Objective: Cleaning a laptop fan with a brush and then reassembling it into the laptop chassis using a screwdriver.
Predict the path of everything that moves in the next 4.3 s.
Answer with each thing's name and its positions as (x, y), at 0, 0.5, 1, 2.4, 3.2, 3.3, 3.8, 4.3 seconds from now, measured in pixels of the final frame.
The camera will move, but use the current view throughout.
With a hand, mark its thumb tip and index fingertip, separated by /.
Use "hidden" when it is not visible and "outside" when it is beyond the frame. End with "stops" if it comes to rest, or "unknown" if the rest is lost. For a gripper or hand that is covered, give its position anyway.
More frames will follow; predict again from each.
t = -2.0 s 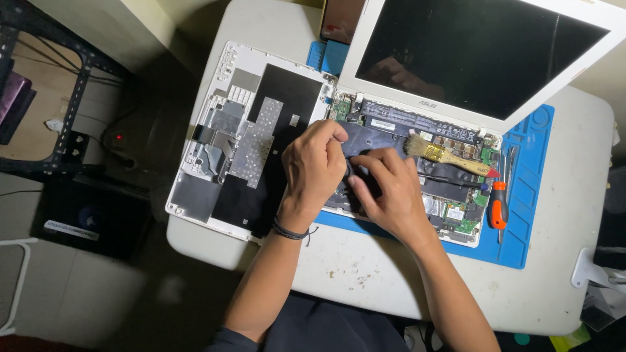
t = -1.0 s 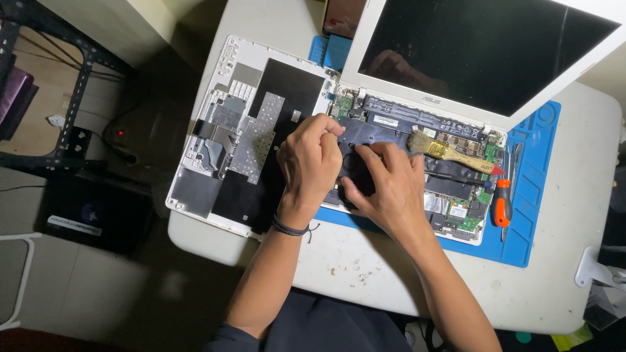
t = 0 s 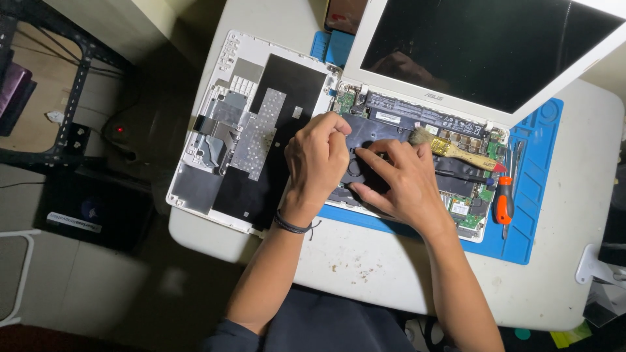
left hand: (328, 133)/(347, 136) (332, 133)/(350, 138) (336, 130)/(351, 133) (333, 133)/(348, 137) (343, 136)/(355, 139) (340, 135)/(355, 139) (349, 143)/(359, 146) (363, 149)/(376, 146)
right hand: (353, 183)/(358, 151) (355, 182)/(359, 160) (356, 174)/(349, 174) (361, 172)/(346, 164) (370, 179)/(354, 179) (385, 173)/(369, 175) (416, 165)/(409, 164) (430, 173)/(429, 166)

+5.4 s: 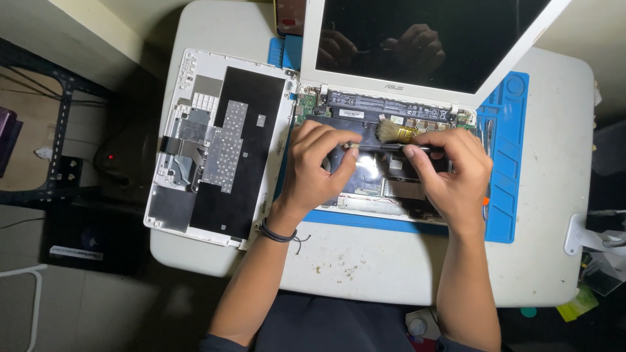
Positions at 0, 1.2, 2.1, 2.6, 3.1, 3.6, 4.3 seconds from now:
left hand: (355, 148)/(362, 141) (349, 151)/(355, 140) (359, 155)/(362, 151) (361, 156)/(364, 152) (363, 156)/(365, 155) (362, 153)/(361, 144) (360, 156)/(360, 147)
right hand: (408, 142)/(416, 140) (449, 138)/(432, 133) (457, 142)/(449, 138) (466, 134)/(455, 137) (465, 132)/(456, 140) (461, 141)/(450, 141) (458, 154)/(454, 150)

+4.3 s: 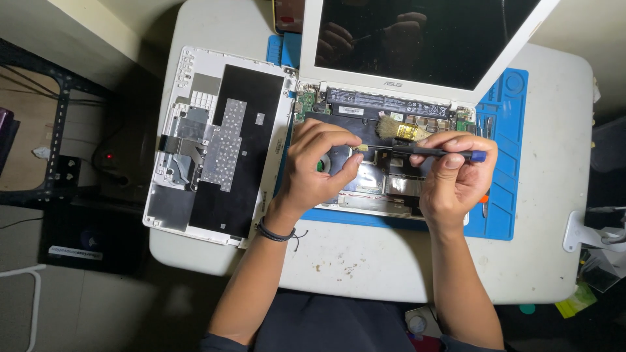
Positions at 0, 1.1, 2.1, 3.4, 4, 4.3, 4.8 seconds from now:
black precision screwdriver with blue cap: (416, 151) (426, 143) (431, 152) (414, 141) stops
left hand: (359, 154)/(359, 145) (336, 147)/(348, 140) (320, 145)/(335, 143) (362, 149)/(361, 138) stops
right hand: (458, 152)/(454, 147) (472, 135)/(463, 133) (478, 131)/(472, 139) (451, 135)/(451, 130) (457, 125)/(454, 129) stops

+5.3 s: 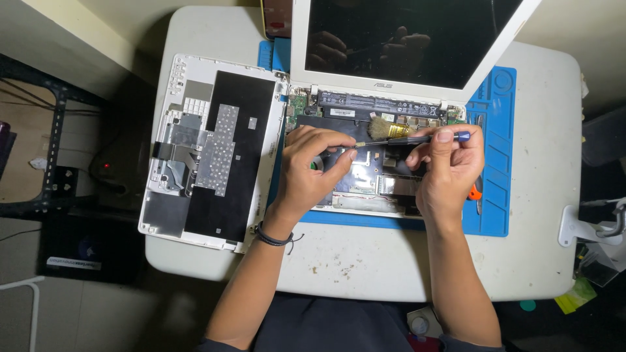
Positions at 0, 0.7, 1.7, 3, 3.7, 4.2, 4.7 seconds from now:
black precision screwdriver with blue cap: (404, 141) (413, 146) (410, 144) (439, 142) (414, 157) (406, 157) (418, 151)
left hand: (353, 150)/(355, 144) (360, 153)/(358, 153) (356, 153)/(356, 153) (341, 141)/(342, 140) (295, 133)/(319, 126) (273, 125)/(318, 125) (282, 129)/(321, 128)
right hand: (447, 128)/(443, 130) (449, 131)/(450, 136) (450, 126)/(448, 134) (493, 136)/(490, 132) (456, 158)/(465, 149) (449, 158)/(458, 148) (468, 146)/(470, 142)

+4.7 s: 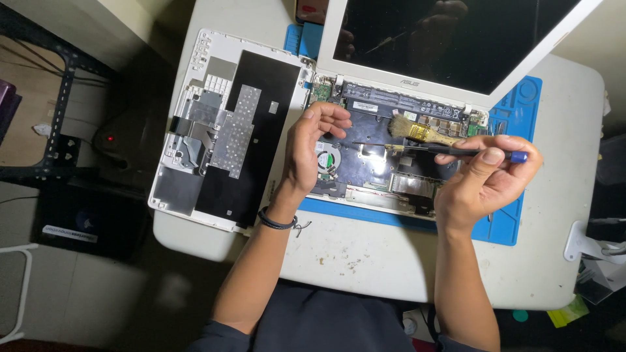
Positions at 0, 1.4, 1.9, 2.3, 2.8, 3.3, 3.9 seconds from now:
black precision screwdriver with blue cap: (445, 150) (418, 157) (410, 158) (415, 159) (452, 151) (458, 152) (412, 161)
left hand: (310, 114)/(346, 118) (343, 138)/(360, 132) (340, 135)/(361, 136) (333, 137)/(353, 130) (358, 143)/(367, 138) (364, 140)/(368, 135) (329, 127)/(350, 122)
right hand: (499, 149)/(500, 145) (461, 159)/(466, 148) (440, 164)/(445, 151) (456, 168)/(466, 148) (507, 158)/(515, 147) (516, 158)/(522, 149) (447, 170)/(458, 159)

